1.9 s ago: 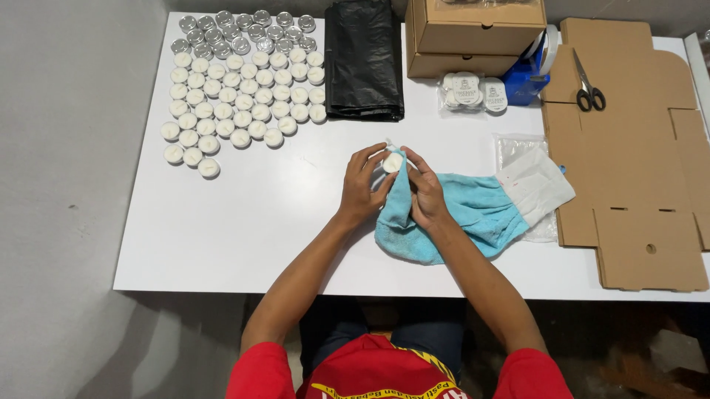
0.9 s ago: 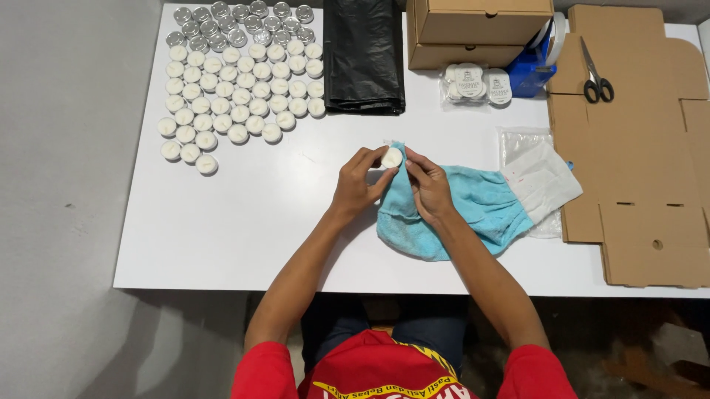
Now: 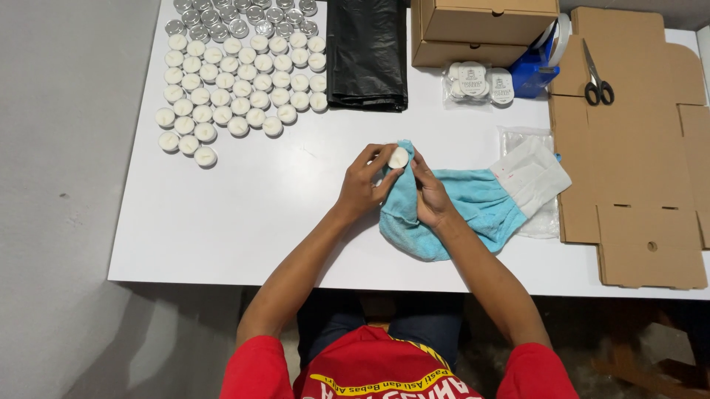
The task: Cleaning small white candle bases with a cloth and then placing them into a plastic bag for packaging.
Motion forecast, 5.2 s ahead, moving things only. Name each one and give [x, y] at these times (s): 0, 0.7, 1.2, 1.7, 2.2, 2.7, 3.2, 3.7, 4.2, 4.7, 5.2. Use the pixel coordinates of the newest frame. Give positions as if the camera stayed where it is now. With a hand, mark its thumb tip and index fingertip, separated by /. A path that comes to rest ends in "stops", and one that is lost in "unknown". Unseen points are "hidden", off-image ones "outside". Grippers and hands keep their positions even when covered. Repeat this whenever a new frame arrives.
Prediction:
left hand: [404, 168]/[399, 142] [395, 165]/[389, 145] [396, 168]/[392, 143] [400, 170]/[395, 143] [404, 172]/[398, 144] [401, 168]/[396, 140] [399, 167]/[392, 140] [391, 163]/[381, 140] [392, 165]/[383, 140] [395, 170]/[388, 145] [395, 172]/[389, 147]
right hand: [412, 162]/[406, 146] [407, 163]/[403, 157] [406, 161]/[394, 150] [408, 160]/[394, 156] [412, 164]/[405, 157] stops

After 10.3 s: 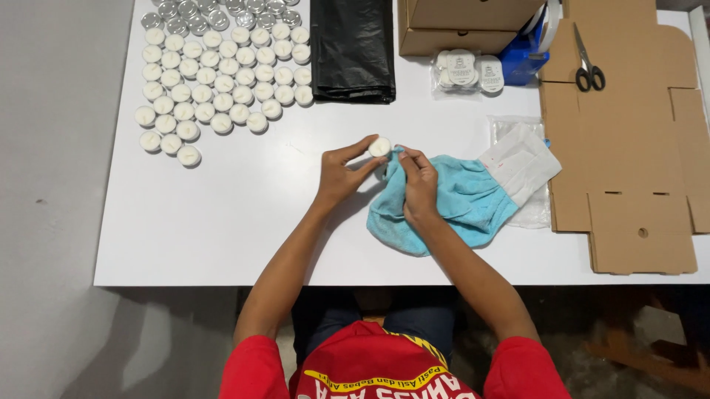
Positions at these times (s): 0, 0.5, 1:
white tealight candle: [379, 146] [408, 122] [413, 121]
left hand: [386, 161]/[376, 135] [407, 133]/[403, 112] [405, 138]/[390, 107]
right hand: [402, 151]/[398, 147] [375, 175]/[369, 169] [381, 169]/[373, 159]

